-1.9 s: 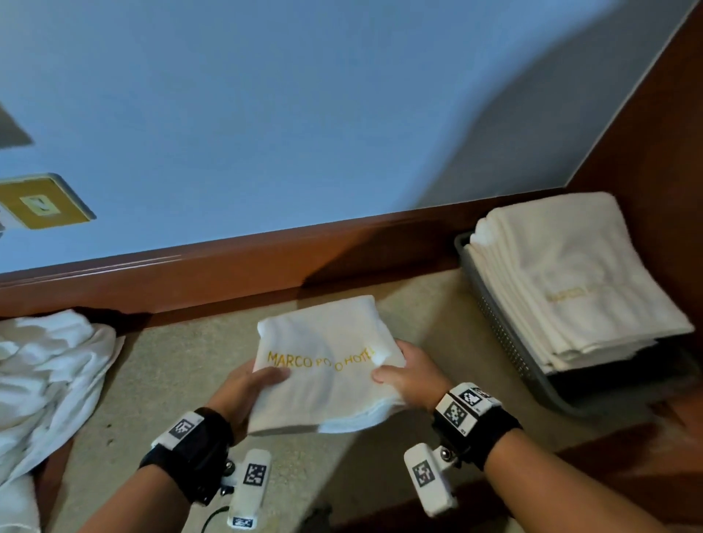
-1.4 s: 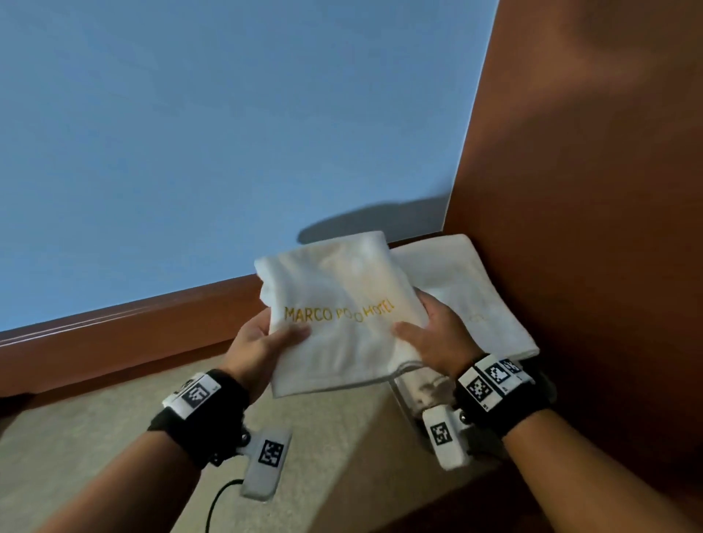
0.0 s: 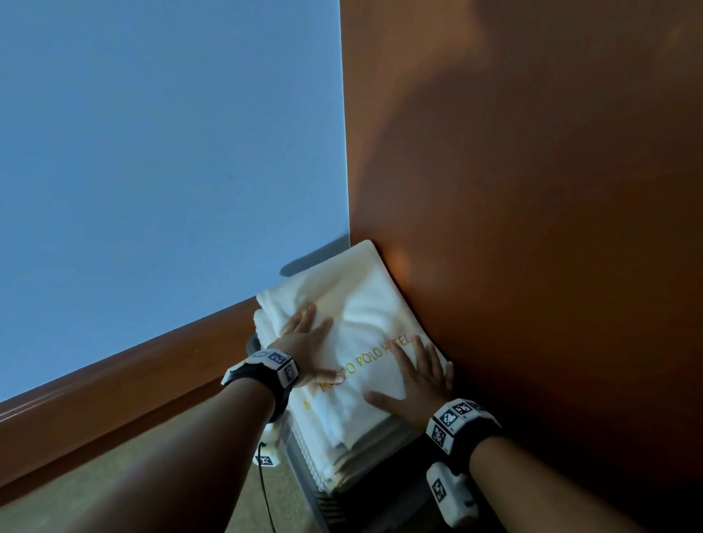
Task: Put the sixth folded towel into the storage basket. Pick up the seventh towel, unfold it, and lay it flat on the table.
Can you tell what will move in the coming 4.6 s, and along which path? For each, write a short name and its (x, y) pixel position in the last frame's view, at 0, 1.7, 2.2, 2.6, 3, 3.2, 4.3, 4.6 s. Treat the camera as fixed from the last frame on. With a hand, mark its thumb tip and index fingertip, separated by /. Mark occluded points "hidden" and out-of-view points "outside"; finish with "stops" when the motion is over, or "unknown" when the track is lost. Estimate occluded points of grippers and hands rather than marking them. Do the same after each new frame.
folded white towel with gold lettering: (346, 339) (333, 352) hidden hidden hidden hidden hidden hidden

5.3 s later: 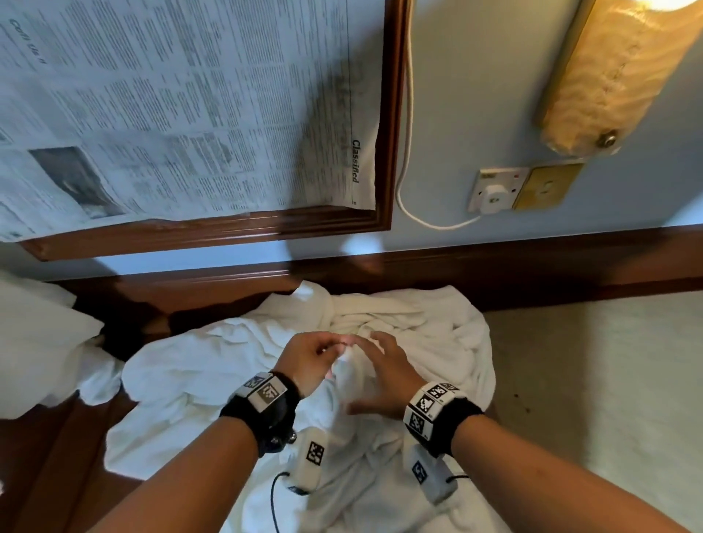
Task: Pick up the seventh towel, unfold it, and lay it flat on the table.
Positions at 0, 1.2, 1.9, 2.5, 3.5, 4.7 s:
loose white towel: (341, 407) (343, 406) (311, 377) (474, 32) hidden outside
left hand: (339, 343)/(352, 343) (335, 386)/(313, 380) (208, 309)/(209, 310) unknown
right hand: (342, 405)/(351, 340) (337, 379)/(331, 365) (335, 359)/(331, 330) unknown

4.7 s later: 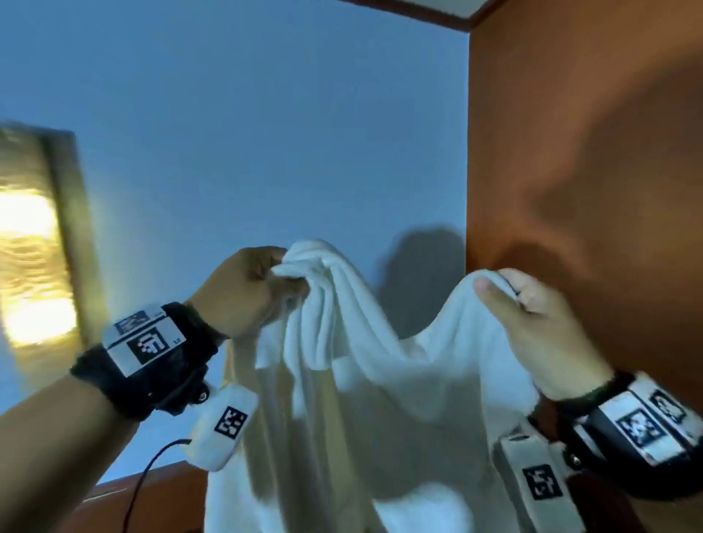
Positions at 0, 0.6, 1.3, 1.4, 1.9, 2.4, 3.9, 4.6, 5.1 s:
loose white towel: (373, 407) outside outside outside outside outside outside outside outside
left hand: (307, 287)/(299, 293) outside/(404, 519) (280, 476)/(279, 413) (331, 460)/(325, 417) outside (285, 435)/(254, 455) (391, 341)/(358, 388) (407, 418)/(376, 444) outside
right hand: (475, 281)/(475, 301) (381, 403)/(384, 407) (398, 372)/(396, 375) outside/(343, 494) (454, 310)/(453, 341) (301, 508)/(351, 504) (415, 450)/(441, 473) (440, 398)/(420, 420) (487, 309)/(514, 348)

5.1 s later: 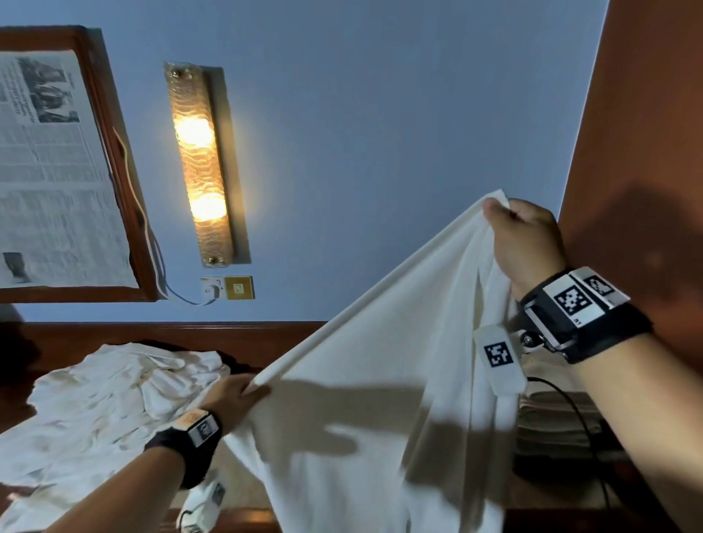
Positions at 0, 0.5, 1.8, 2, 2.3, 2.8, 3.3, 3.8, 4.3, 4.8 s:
loose white towel: (395, 396) (372, 430) (349, 425) (353, 424) (356, 421) (369, 423) (373, 428) (366, 444) (359, 480) (372, 492)
left hand: (269, 389)/(261, 401) (354, 332)/(349, 324) (340, 265)/(339, 293) (348, 265)/(353, 288) (356, 272)/(369, 283) (353, 285)/(356, 287) (367, 304)/(364, 309) (336, 403)/(312, 423) (337, 431)/(333, 422) (355, 401)/(356, 414)
right hand: (487, 201)/(505, 235) (344, 276)/(384, 294) (375, 285)/(355, 269) (359, 281)/(355, 268) (370, 279)/(374, 277) (367, 280)/(382, 276) (374, 280)/(377, 281) (400, 265)/(401, 267) (372, 307)/(371, 303) (361, 338)/(355, 337)

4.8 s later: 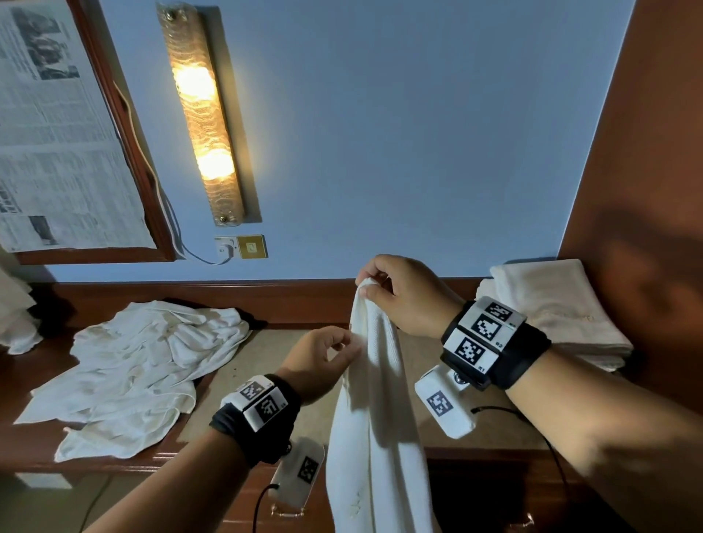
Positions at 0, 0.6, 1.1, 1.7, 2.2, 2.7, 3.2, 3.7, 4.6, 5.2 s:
loose white towel: (376, 423) (379, 416) (358, 436) (381, 431) (376, 432) (375, 451) (359, 456) (348, 438) (374, 452) (373, 476)
left hand: (361, 344)/(361, 356) (331, 399)/(318, 415) (351, 320)/(339, 345) (347, 373)/(340, 383) (259, 423)/(241, 419) (310, 363)/(284, 385) (253, 331)/(252, 335) (254, 335)/(254, 338) (349, 327)/(367, 326) (392, 339)/(380, 340)
right hand: (365, 283)/(359, 282) (428, 259)/(425, 270) (360, 385)/(371, 369) (381, 326)/(410, 320) (420, 322)/(445, 324) (389, 336)/(423, 340) (406, 331)/(425, 318) (427, 326)/(414, 327) (381, 327)/(379, 338) (426, 354)/(411, 368)

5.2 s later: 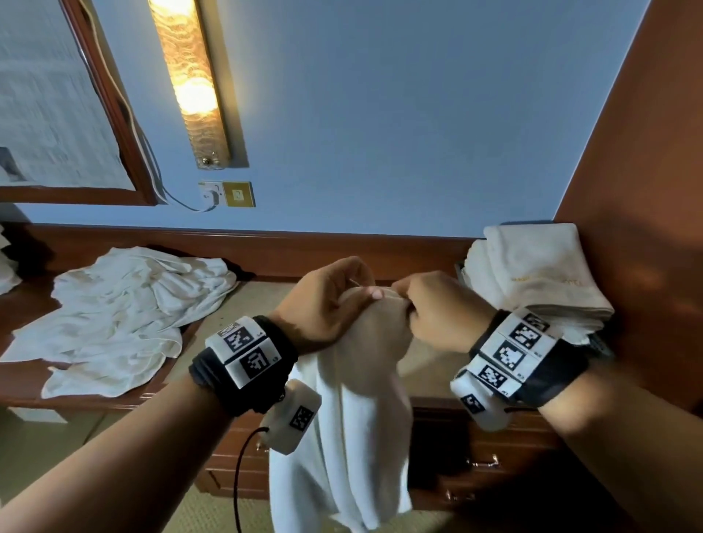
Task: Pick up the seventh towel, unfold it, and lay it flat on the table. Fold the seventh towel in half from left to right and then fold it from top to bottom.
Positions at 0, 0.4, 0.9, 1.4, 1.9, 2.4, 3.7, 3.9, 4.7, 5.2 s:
loose white towel: (349, 418) (329, 419) (353, 411) (341, 412) (302, 418) (329, 362) (334, 329) (334, 335) (336, 338) (340, 339)
left hand: (378, 287)/(365, 288) (342, 316)/(342, 306) (336, 338)/(329, 346) (211, 415)/(206, 415) (209, 377)/(202, 366) (201, 301)/(193, 298) (294, 274)/(286, 274) (304, 287)/(299, 289) (320, 382)/(325, 366) (329, 402)/(333, 386)
right hand: (412, 305)/(396, 318) (397, 301)/(388, 295) (369, 267)/(351, 269) (468, 254)/(451, 256) (421, 357)/(420, 362) (457, 298)/(450, 296) (388, 290)/(398, 281) (384, 303)/(391, 297) (428, 400)/(436, 385) (460, 419)/(459, 405)

